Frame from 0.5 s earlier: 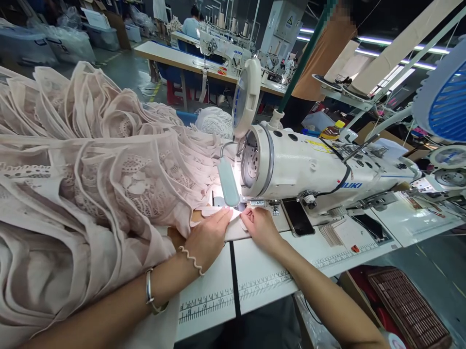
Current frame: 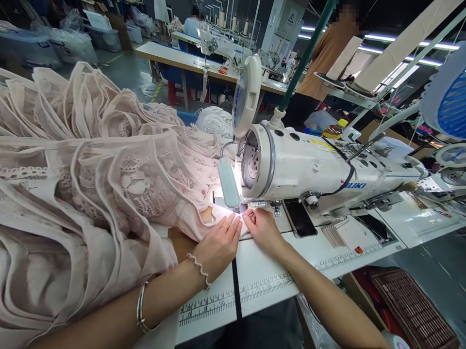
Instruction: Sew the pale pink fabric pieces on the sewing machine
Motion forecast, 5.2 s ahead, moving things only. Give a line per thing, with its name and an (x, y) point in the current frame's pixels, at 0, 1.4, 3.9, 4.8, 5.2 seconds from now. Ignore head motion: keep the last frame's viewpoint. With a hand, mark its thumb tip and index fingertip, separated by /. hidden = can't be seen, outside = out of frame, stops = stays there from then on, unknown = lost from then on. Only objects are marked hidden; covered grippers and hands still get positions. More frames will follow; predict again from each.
pale pink lace bra: (151, 188) (151, 183) (147, 184) (144, 185) (143, 183)
right hand: (245, 215)/(246, 223) (253, 219)/(238, 212) (258, 219)/(244, 219) (254, 227)/(239, 231) (255, 226)/(239, 227)

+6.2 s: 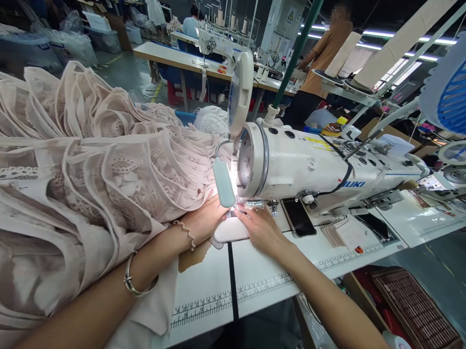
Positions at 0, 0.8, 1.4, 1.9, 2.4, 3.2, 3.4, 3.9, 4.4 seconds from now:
pale pink lace bra: (140, 182) (145, 184) (147, 180) (148, 179) (147, 178) (147, 165) (145, 167) hidden hidden
pale pink lace bra: hidden hidden hidden hidden hidden hidden hidden (129, 183) (139, 183)
left hand: (227, 211)/(232, 215) (230, 213)/(231, 210) (230, 214)/(232, 203) (230, 213)/(232, 203) (230, 212)/(232, 203) (219, 189)/(220, 194) (222, 228)/(225, 232) (136, 283)/(166, 266) (203, 239)/(227, 227)
right hand: (253, 222)/(235, 212) (254, 218)/(241, 214) (257, 221)/(239, 211) (256, 221)/(238, 209) (252, 220)/(237, 209) (254, 216)/(244, 210) (250, 214)/(244, 212) (216, 279)/(215, 287) (321, 233)/(318, 235)

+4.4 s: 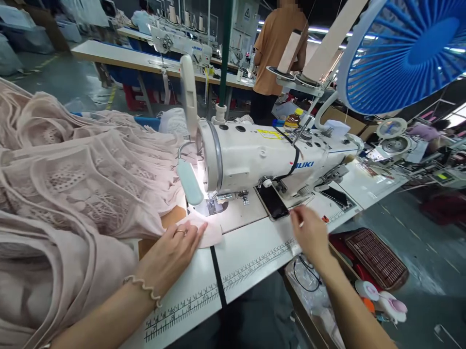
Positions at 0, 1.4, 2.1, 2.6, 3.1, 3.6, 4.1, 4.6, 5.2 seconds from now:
pale pink lace bra: (98, 199) (111, 191) (108, 200) (115, 202) (113, 200) (112, 201) (111, 200) (109, 196) (104, 196)
small pale pink fastener tab: hidden (233, 222) (232, 218) (223, 216) (221, 220) (221, 219) (221, 216) (220, 213) (220, 212)
left hand: (183, 241)/(206, 225) (214, 240)/(227, 227) (204, 232)/(215, 220) (201, 230)/(218, 217) (209, 233)/(220, 219) (213, 229)/(220, 220) (212, 227)/(221, 216) (211, 224)/(219, 213) (208, 222)/(218, 211)
right hand: (290, 212)/(289, 214) (236, 215)/(231, 216) (233, 215)/(234, 220) (222, 209)/(223, 216) (221, 211)/(220, 216) (230, 215)/(213, 211) (236, 213)/(215, 210) (233, 212)/(214, 209) (232, 210)/(215, 209)

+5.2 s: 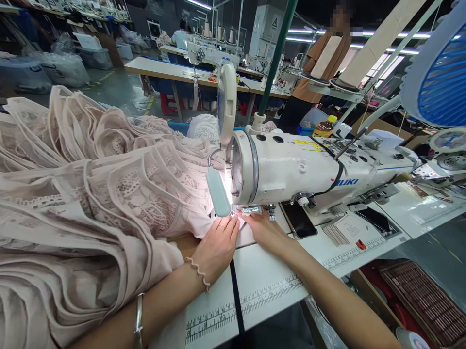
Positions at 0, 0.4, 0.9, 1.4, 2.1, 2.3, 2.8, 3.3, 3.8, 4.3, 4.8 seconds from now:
left hand: (230, 233)/(239, 221) (221, 225)/(226, 229) (219, 225)/(229, 222) (228, 229)/(229, 232) (206, 237)/(231, 228) (206, 240)/(231, 225) (222, 226)/(232, 223) (227, 223)/(231, 217) (229, 223)/(225, 221) (230, 220)/(229, 213) (227, 220)/(231, 213)
right hand: (253, 221)/(235, 218) (254, 226)/(236, 225) (254, 223)/(238, 220) (254, 224)/(241, 229) (252, 231)/(237, 237) (252, 231)/(236, 234) (252, 229)/(234, 227) (251, 227)/(232, 218) (252, 224)/(238, 214) (256, 224)/(242, 218) (258, 226)/(238, 216)

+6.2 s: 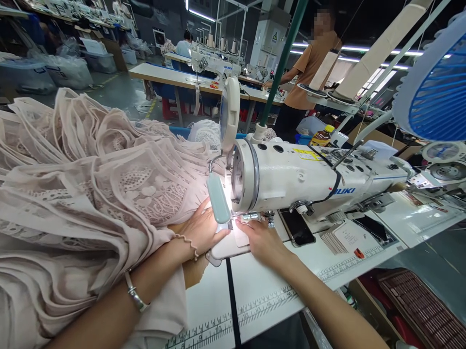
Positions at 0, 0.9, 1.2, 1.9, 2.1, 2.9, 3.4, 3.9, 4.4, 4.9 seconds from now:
pale pink lace bra: hidden hidden hidden hidden (124, 225) (129, 211) (153, 194) (140, 203) (136, 204) (137, 204)
small pale pink fastener tab: hidden hidden hidden hidden hidden hidden (353, 238) (258, 228) (247, 236) (240, 235)
left hand: (227, 226)/(228, 222) (227, 225)/(227, 222) (227, 226)/(228, 221) (213, 216)/(218, 219) (209, 267)/(215, 271) (213, 258)/(230, 242) (219, 243)/(223, 241) (224, 258)/(237, 244) (226, 252)/(236, 237) (220, 253)/(237, 239)
right hand: (253, 235)/(236, 222) (251, 232)/(235, 222) (250, 231)/(236, 222) (255, 225)/(244, 224) (219, 269)/(219, 263) (272, 246)/(271, 244) (360, 233)/(354, 238) (259, 221)/(256, 216) (254, 236)/(251, 237) (241, 227)/(243, 234)

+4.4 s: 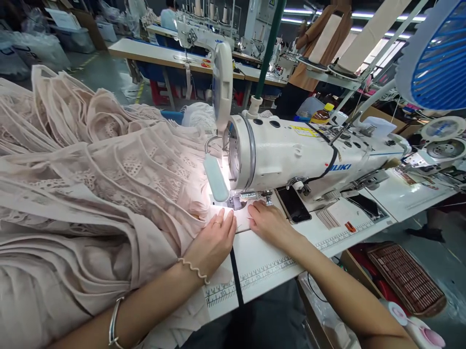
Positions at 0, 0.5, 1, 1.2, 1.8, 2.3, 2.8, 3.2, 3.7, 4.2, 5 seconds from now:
small pale pink fastener tab: (246, 216) (240, 215) (238, 216) (236, 214) (240, 214) (240, 211) (239, 210) (238, 210) (233, 208) stops
left hand: (226, 230)/(235, 217) (221, 231)/(236, 219) (228, 227)/(238, 216) (225, 222)/(229, 222) (230, 224)/(240, 214) (230, 223)/(238, 212) (226, 221)/(237, 210) (226, 221)/(237, 208) (209, 213)/(222, 214) (216, 206)/(224, 208) (218, 214)/(220, 221)
right hand: (252, 215)/(250, 217) (240, 208)/(242, 214) (241, 215)/(235, 215) (242, 217)/(232, 214) (253, 212)/(233, 206) (251, 210)/(233, 205) (250, 210)/(233, 206) (248, 209)/(232, 205) (250, 215)/(234, 214) (249, 215)/(234, 212) (253, 215)/(234, 213)

